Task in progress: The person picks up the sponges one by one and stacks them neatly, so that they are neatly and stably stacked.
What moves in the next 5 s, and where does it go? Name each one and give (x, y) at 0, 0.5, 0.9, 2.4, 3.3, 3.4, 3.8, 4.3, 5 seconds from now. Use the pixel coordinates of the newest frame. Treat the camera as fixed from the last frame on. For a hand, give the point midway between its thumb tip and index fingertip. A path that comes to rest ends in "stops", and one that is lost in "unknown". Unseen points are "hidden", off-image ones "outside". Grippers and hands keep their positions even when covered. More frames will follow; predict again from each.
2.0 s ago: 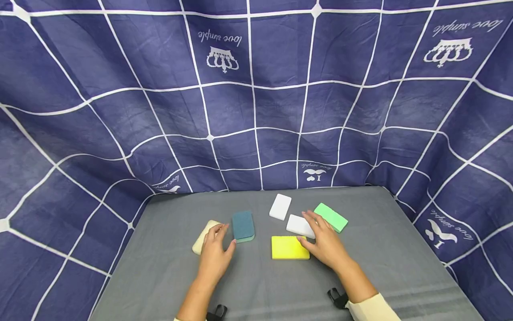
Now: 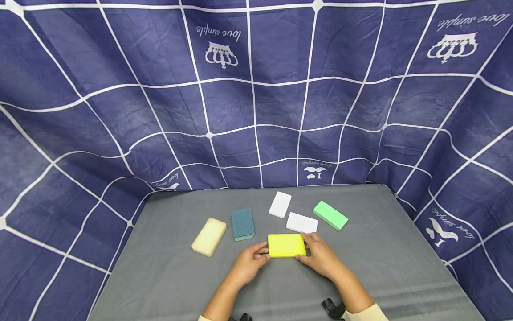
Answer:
bright yellow sponge: (286, 245) (277, 246) (272, 247) (271, 247) (271, 251) stops
left hand: (266, 254) (256, 252) stops
right hand: (297, 249) (287, 249) (282, 249) (295, 232) (309, 227) stops

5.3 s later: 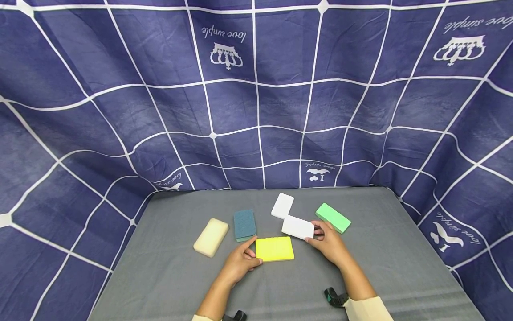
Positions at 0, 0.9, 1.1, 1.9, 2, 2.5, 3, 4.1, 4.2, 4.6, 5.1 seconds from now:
white sponge: (298, 227) (281, 242) (279, 244) (274, 246) stops
right hand: (307, 233) (289, 246) (287, 248) (282, 248) (282, 249) (282, 249) (282, 249) (290, 236) (292, 234) (304, 228) (322, 225)

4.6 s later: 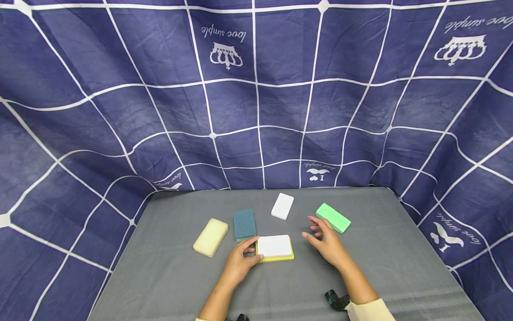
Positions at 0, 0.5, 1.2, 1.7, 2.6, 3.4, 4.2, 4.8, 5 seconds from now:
light green sponge: (333, 218) (333, 218) (333, 217) (334, 218) (333, 218) (329, 217) (318, 221) (302, 227) (297, 229)
right hand: (304, 228) (322, 225) (341, 222) (345, 224) (345, 228) (342, 227) (330, 230) (314, 234) (309, 237)

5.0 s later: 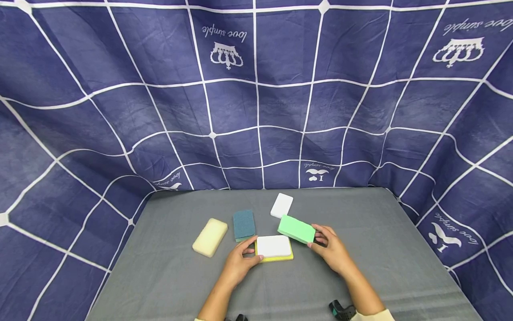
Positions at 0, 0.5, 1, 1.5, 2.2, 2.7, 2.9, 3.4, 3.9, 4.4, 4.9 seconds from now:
light green sponge: (297, 229) (286, 235) (276, 240) (274, 244) stops
right hand: (308, 236) (297, 241) (288, 246) (284, 246) stops

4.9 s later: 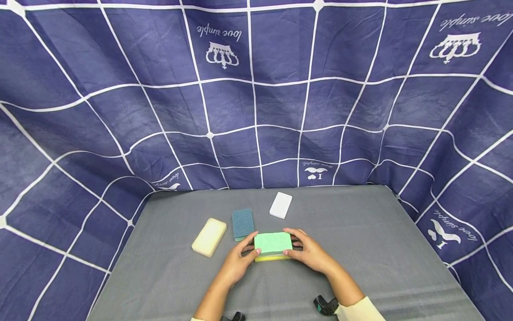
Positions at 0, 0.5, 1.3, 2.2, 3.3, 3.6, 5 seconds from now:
right hand: (280, 243) (284, 231) (283, 221) (280, 219) (281, 218) (282, 218) (295, 214)

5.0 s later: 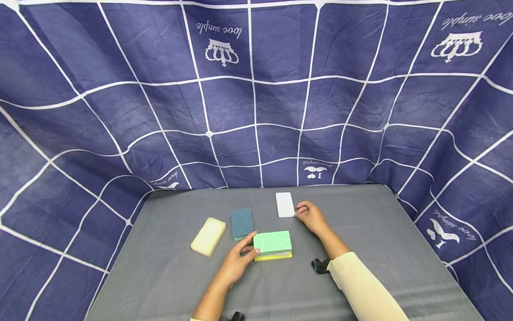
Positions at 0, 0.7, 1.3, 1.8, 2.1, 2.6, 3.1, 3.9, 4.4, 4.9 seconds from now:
white sponge: (285, 204) (285, 204) (285, 204) (286, 204) (292, 203) (291, 204) (286, 212) (274, 235) (272, 240) (273, 240)
right hand: (295, 213) (286, 210) (284, 212) (287, 211) (294, 210) (299, 210) (297, 217) (285, 235) (283, 241) (282, 241)

